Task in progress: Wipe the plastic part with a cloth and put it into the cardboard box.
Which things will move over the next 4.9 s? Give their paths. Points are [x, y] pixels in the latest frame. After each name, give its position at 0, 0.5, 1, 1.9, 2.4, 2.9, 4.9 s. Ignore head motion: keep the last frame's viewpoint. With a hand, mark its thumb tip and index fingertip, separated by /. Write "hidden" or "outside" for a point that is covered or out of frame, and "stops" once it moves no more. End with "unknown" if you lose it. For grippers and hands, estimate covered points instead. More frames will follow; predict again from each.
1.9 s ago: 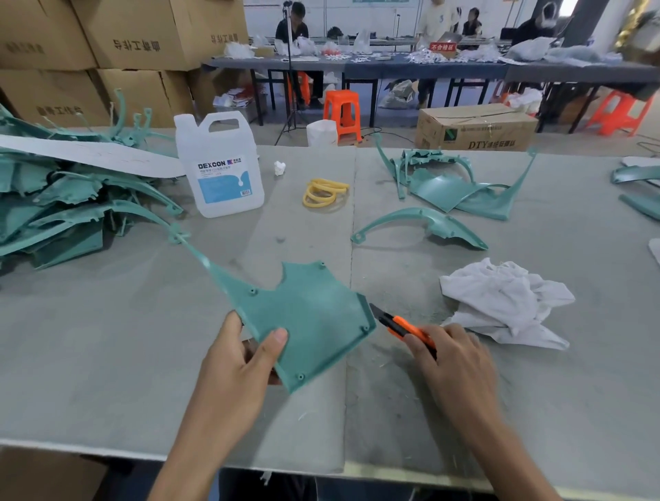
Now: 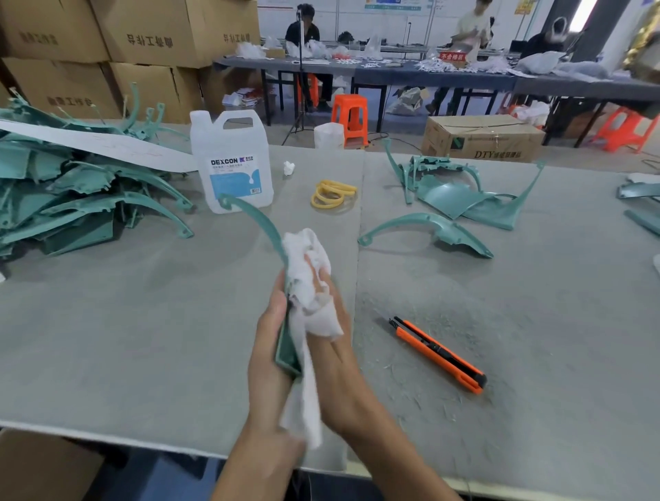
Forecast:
teal plastic part with curved arm: hidden hidden [302, 332] [292, 342] [306, 366] [323, 394] hidden
white cloth: hidden hidden [434, 298] [319, 307] [334, 299] [349, 291] hidden

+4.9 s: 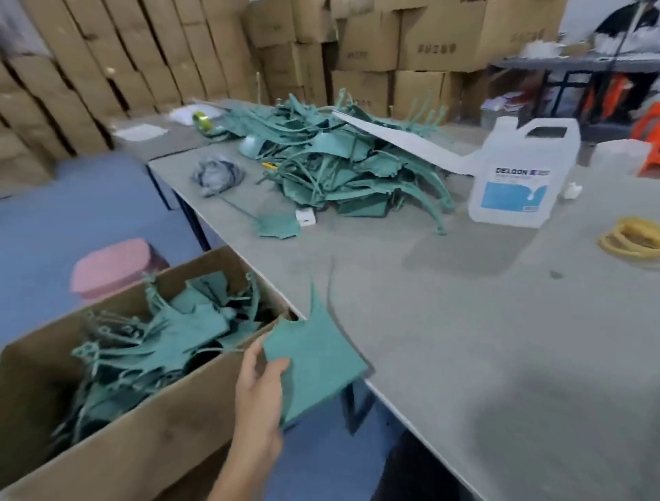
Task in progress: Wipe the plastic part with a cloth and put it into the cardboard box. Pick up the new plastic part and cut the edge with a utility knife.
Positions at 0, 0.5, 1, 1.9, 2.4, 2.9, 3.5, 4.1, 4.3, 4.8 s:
teal plastic part with curved arm: outside outside outside outside outside outside [625, 356] [644, 357] [656, 355] outside

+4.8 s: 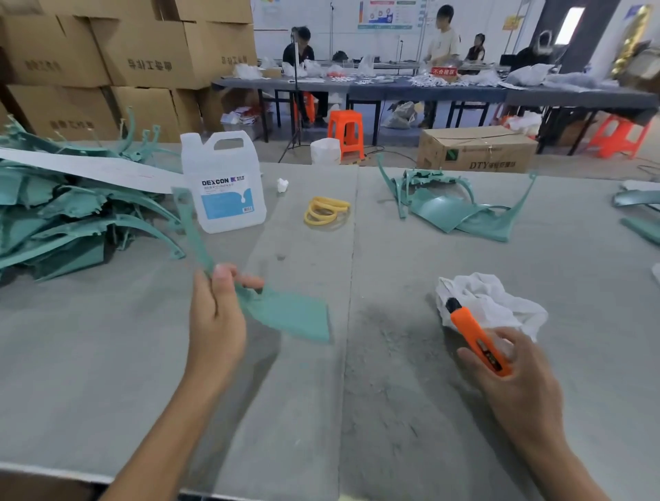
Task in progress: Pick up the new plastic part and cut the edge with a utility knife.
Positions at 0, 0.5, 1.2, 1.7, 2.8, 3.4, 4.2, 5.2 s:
teal plastic part with curved arm: [273, 308] [265, 339] [256, 317] [303, 312] [317, 328] [317, 333] [321, 332] [310, 333]
orange utility knife: [474, 336] [498, 324] [492, 336] [397, 336] [370, 304] [384, 297] [401, 291] [426, 299]
left hand: [219, 268]/[243, 277] [277, 237]/[282, 254] [258, 339]/[255, 321] [294, 334]/[296, 310] [306, 348]/[303, 322] [308, 351]/[306, 326] [310, 355]/[308, 327] [306, 357]/[300, 326]
right hand: [463, 352]/[489, 338] [502, 341]/[507, 333] [491, 358]/[493, 356] [398, 375]/[397, 366] [376, 311]/[367, 300] [390, 311]/[388, 314] [408, 299]/[404, 305] [433, 301]/[441, 304]

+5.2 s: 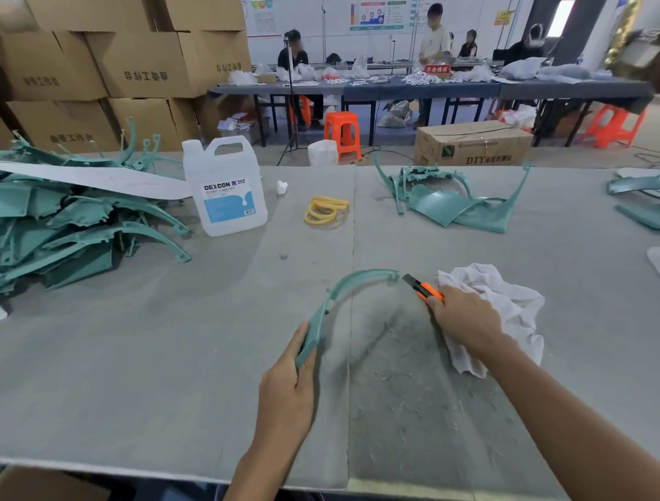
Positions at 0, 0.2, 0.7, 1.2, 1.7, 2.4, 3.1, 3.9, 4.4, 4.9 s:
teal plastic part with curved arm: [316, 325] [320, 325] [292, 312] [302, 311] [295, 310] [308, 372] [311, 370] [317, 372] [314, 377] [310, 397]
orange utility knife: [427, 291] [408, 284] [345, 304] [370, 283] [422, 271] [369, 315] [349, 318] [336, 315] [401, 284] [415, 310]
left hand: [313, 348]/[306, 319] [313, 348]/[307, 322] [290, 339]/[296, 351] [295, 338]/[296, 342] [288, 337]/[290, 349] [307, 375]/[285, 348] [344, 393]/[319, 351] [345, 390]/[317, 360] [352, 404]/[319, 357] [334, 285]/[336, 288]
right hand: [433, 292]/[441, 295] [408, 285]/[411, 301] [348, 313]/[351, 316] [374, 294]/[377, 300] [425, 275]/[432, 287] [375, 324]/[381, 323] [353, 325]/[366, 326] [349, 307]/[355, 311] [404, 294]/[408, 293] [415, 321]/[419, 320]

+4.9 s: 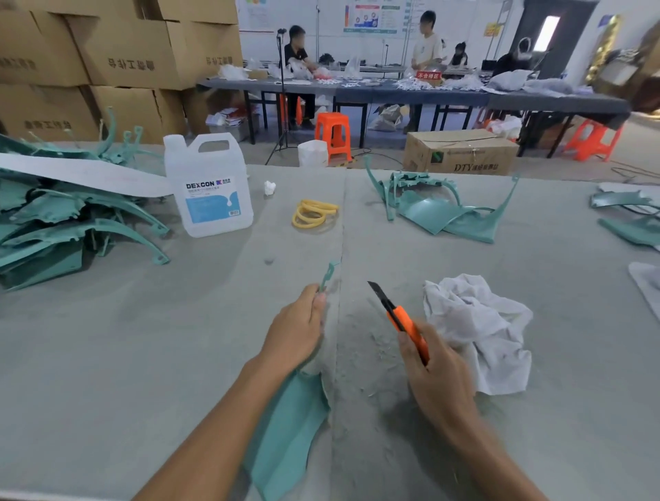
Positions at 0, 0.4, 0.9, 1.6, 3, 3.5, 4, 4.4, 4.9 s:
teal plastic part with curved arm: [292, 413] [283, 406] [279, 403] [289, 408] [293, 408] [294, 409] [294, 408] [291, 405] [298, 376]
orange utility knife: [404, 323] [370, 301] [363, 297] [367, 292] [353, 306] [379, 292] [355, 309] [384, 289] [363, 316]
left hand: [321, 294]/[323, 297] [329, 301]/[327, 318] [320, 299]/[324, 316] [320, 297]/[323, 314] [318, 300]/[322, 317] [319, 297]/[323, 318] [319, 299]/[322, 317] [336, 294]/[337, 298] [326, 412]/[279, 355]
right hand: [405, 336]/[408, 334] [369, 309]/[375, 311] [365, 303]/[381, 316] [369, 296]/[382, 315] [356, 315]/[365, 303] [374, 306]/[387, 306] [356, 319]/[367, 313] [386, 300]/[388, 299] [365, 325]/[370, 323]

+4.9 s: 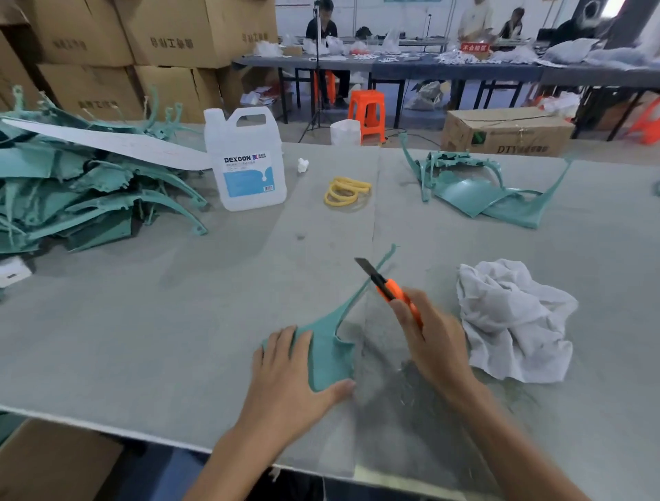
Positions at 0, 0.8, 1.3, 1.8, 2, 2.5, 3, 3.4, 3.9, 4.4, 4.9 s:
orange utility knife: [394, 292] [371, 327] [378, 311] [377, 326] [374, 329] [385, 320] [378, 330] [377, 327] [399, 343] [399, 344] [404, 332]
left hand: [353, 381]/[309, 326] [351, 380]/[310, 328] [352, 379]/[310, 332] [353, 382]/[311, 341] [351, 385]/[310, 337] [350, 382]/[317, 326] [345, 381]/[321, 325] [346, 380]/[318, 325] [354, 364]/[313, 323] [353, 364]/[313, 325] [344, 369]/[313, 320]
right hand: [396, 301]/[400, 300] [372, 337]/[387, 333] [381, 316]/[396, 319] [380, 329]/[393, 329] [378, 331]/[392, 332] [386, 328]/[406, 327] [381, 336]/[398, 330] [377, 333]/[398, 330] [402, 352]/[421, 351] [401, 352]/[424, 352] [404, 343]/[426, 350]

